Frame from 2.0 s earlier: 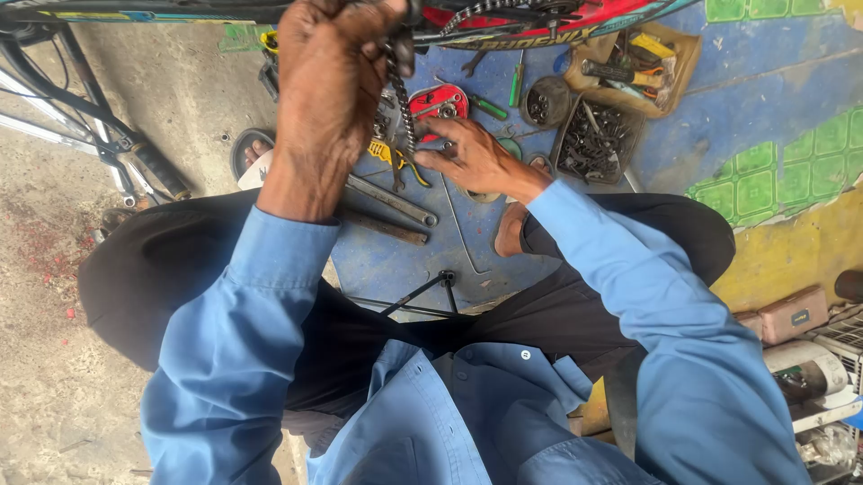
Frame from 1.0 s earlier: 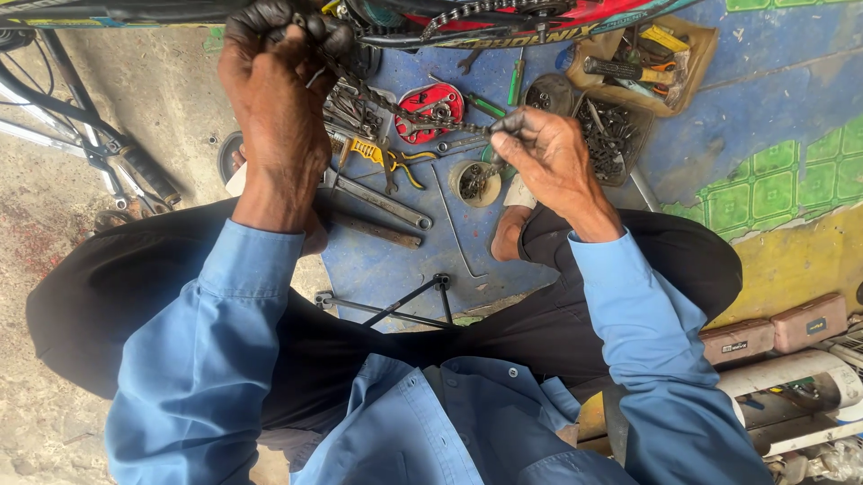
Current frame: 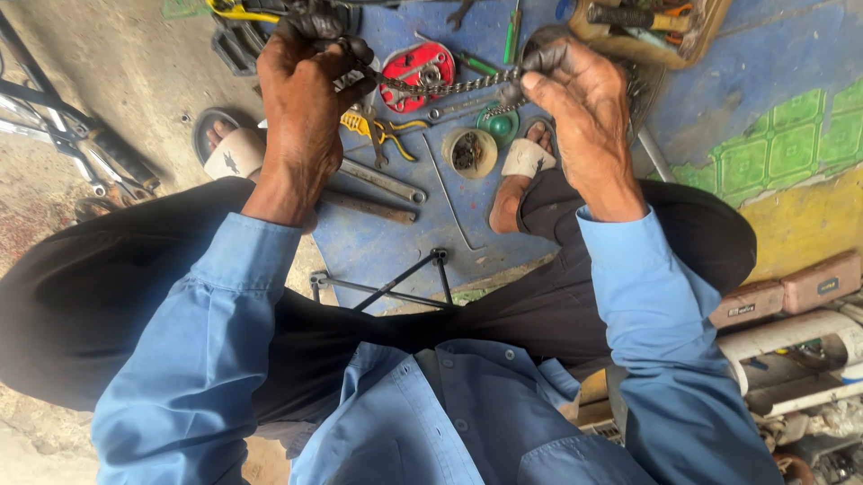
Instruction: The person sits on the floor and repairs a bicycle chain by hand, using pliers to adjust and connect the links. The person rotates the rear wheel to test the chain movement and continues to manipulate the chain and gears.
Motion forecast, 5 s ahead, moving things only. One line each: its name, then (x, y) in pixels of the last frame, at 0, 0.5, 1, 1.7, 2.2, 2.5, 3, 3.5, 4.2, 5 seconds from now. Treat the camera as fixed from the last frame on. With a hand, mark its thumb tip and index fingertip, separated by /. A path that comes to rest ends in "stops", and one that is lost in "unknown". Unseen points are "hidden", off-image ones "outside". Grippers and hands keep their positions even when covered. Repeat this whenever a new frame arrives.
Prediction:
short piece of bicycle chain: (438, 90) (477, 112) (478, 156) (475, 152) (472, 153) (479, 151) (471, 151) (471, 148) (410, 48) (301, 59)
left hand: (332, 46)/(335, 30) (409, 121)/(410, 110) (444, 160)/(440, 150) (441, 149)/(440, 137) (441, 141)/(433, 131) (439, 139)/(433, 129) (431, 154)/(426, 142) (429, 177)/(415, 169) (400, 62)/(394, 48) (318, 69)/(317, 57)
right hand: (529, 81)/(525, 76) (532, 104)/(522, 92) (519, 147)/(519, 146) (488, 160)/(494, 156) (495, 163)/(501, 157) (494, 165)/(503, 154) (491, 166)/(500, 163) (488, 166)/(494, 154) (415, 55)/(413, 22) outside

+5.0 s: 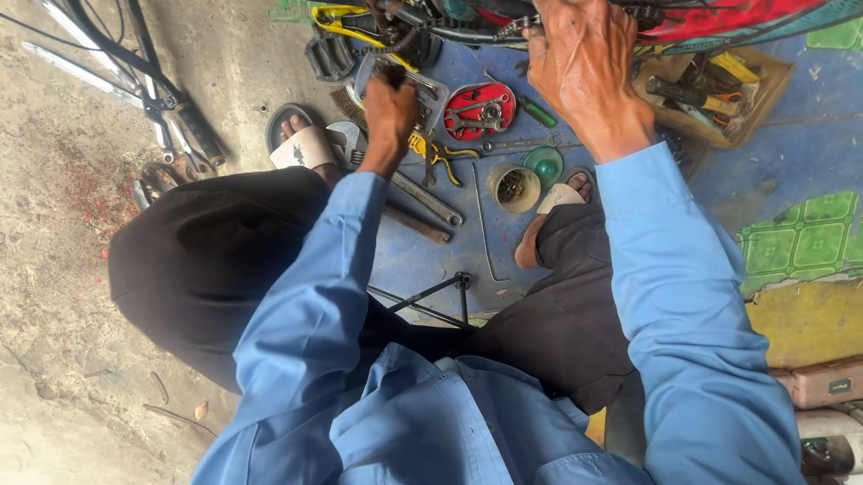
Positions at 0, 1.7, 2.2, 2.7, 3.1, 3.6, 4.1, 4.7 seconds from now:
long bicycle drive chain: (526, 23) hidden (501, 22) (484, 13) (470, 6) outside (456, 4) (544, 7)

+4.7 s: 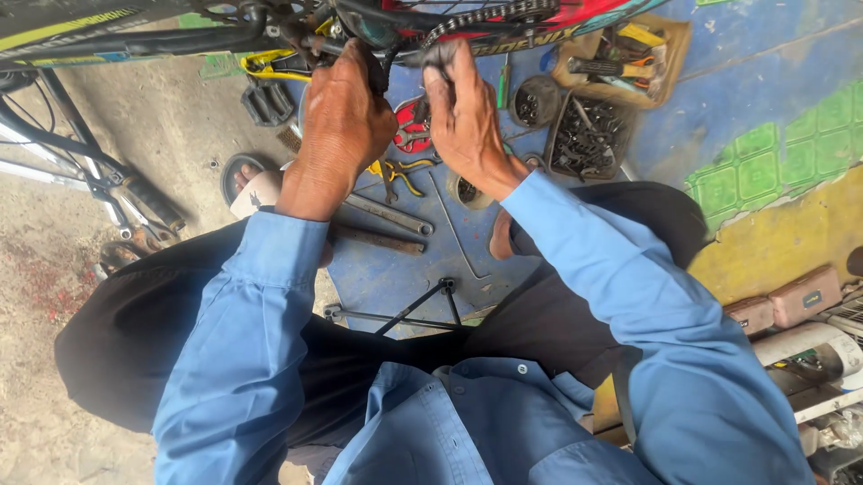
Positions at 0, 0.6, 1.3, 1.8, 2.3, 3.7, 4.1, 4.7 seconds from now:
long bicycle drive chain: (445, 30) (418, 95) (398, 70) (369, 58) (407, 49) (394, 34) (379, 49) (379, 61)
small chain master link: hidden hidden hidden hidden hidden hidden (412, 24) (397, 49)
left hand: (373, 99)/(366, 58) (395, 127)/(376, 98) (334, 96)/(332, 67) (348, 98)/(348, 93) (370, 81)/(372, 47) (405, 56)/(396, 29) (397, 53)/(378, 33) (401, 69)/(381, 51)
right hand: (425, 77)/(427, 72) (429, 33)/(430, 33) (452, 18)/(451, 24) (457, 5)/(460, 27) (450, 30)/(455, 16) (442, 2)/outside (426, 23)/(418, 6) (404, 39)/(403, 29)

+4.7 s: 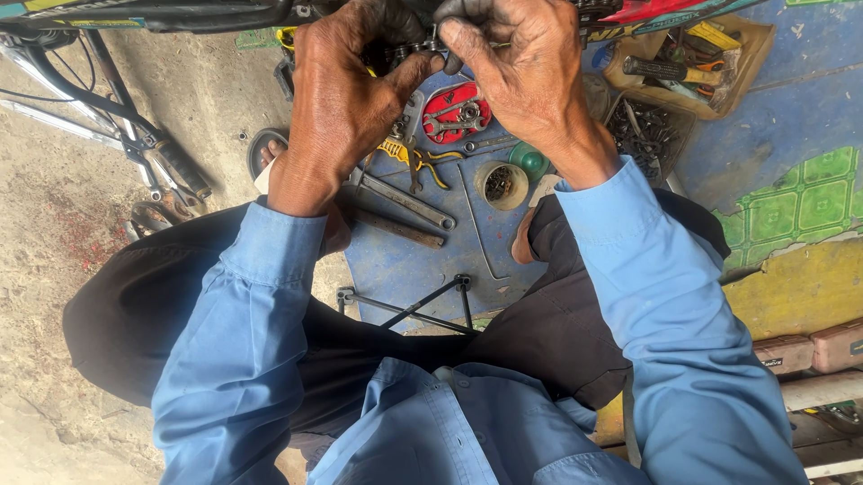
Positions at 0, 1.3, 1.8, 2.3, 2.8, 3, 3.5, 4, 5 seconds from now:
long bicycle drive chain: (415, 48) (415, 44) (446, 36) (448, 28) (448, 45) (446, 45) (444, 45) (442, 50) hidden
small chain master link: (436, 38) (431, 42) (426, 36) (425, 19) (445, 40) (446, 41) (450, 41) (450, 49) hidden
left hand: (438, 60)/(419, 39) (408, 57)/(408, 32) (398, 52)/(400, 27) (395, 42)/(394, 11) (426, 53)/(419, 28) (429, 57)/(423, 29) (433, 56)/(420, 34) (429, 65)/(427, 31) unknown
right hand: (444, 28)/(445, 17) (464, 23)/(459, 31) (519, 47)/(504, 1) (503, 35)/(498, 3) (478, 64)/(481, 33) (474, 63)/(476, 35) (474, 61)/(479, 32) (478, 55)/(469, 28) (492, 121)/(494, 100)

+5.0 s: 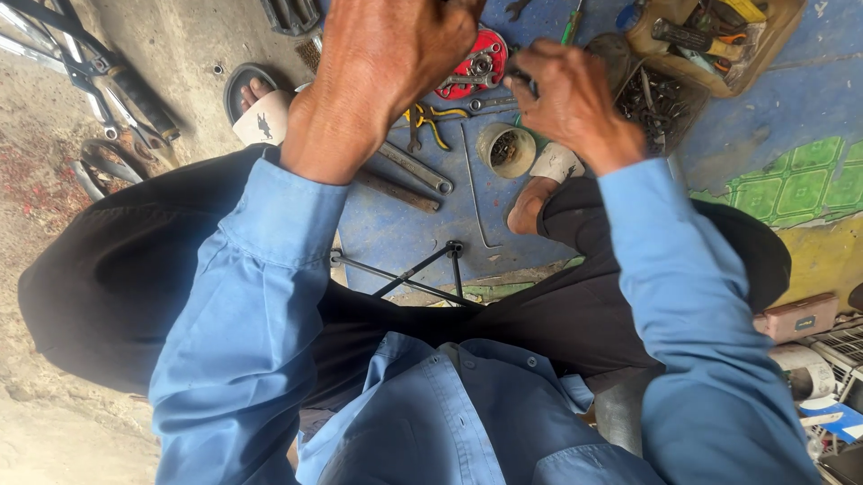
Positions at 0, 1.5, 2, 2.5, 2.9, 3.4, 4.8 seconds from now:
right hand: (514, 80)/(519, 56) (463, 52)/(475, 48) (460, 53)/(473, 51) (465, 51)/(478, 48) (477, 48)/(470, 43) (611, 5)/(603, 5) (558, 25)/(561, 0)

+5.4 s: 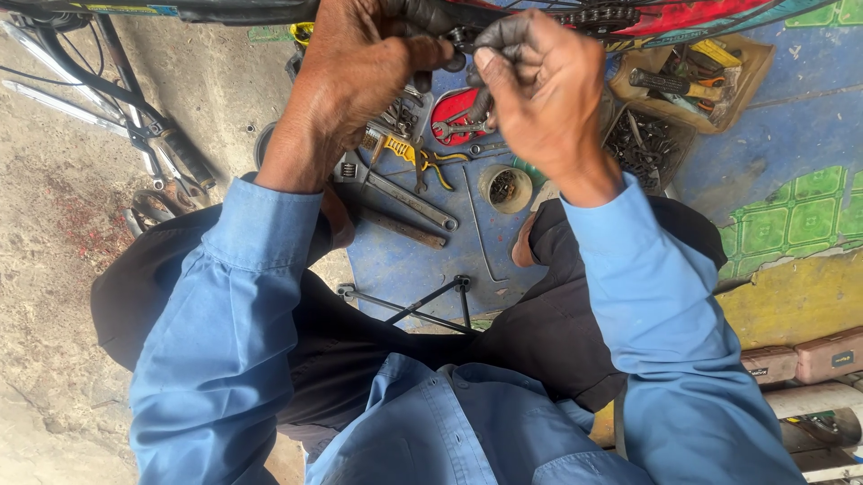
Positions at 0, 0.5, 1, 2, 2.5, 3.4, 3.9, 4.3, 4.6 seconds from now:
long bicycle drive chain: (456, 35) (451, 26) (450, 27) (440, 25) (439, 31) (444, 30) stops
left hand: (448, 44)/(452, 19) (432, 32)/(427, 21) (429, 22)/(426, 16) (447, 43)/(439, 10) (441, 51)/(425, 27) (444, 47)/(433, 22) (438, 48)/(427, 16) stops
right hand: (483, 51)/(484, 47) (488, 51)/(487, 47) (484, 42)/(487, 40) (468, 49)/(472, 44) (472, 41)/(475, 36) (468, 38)/outside (469, 33)/(473, 2) (471, 34)/(474, 6) (479, 36)/(476, 9)

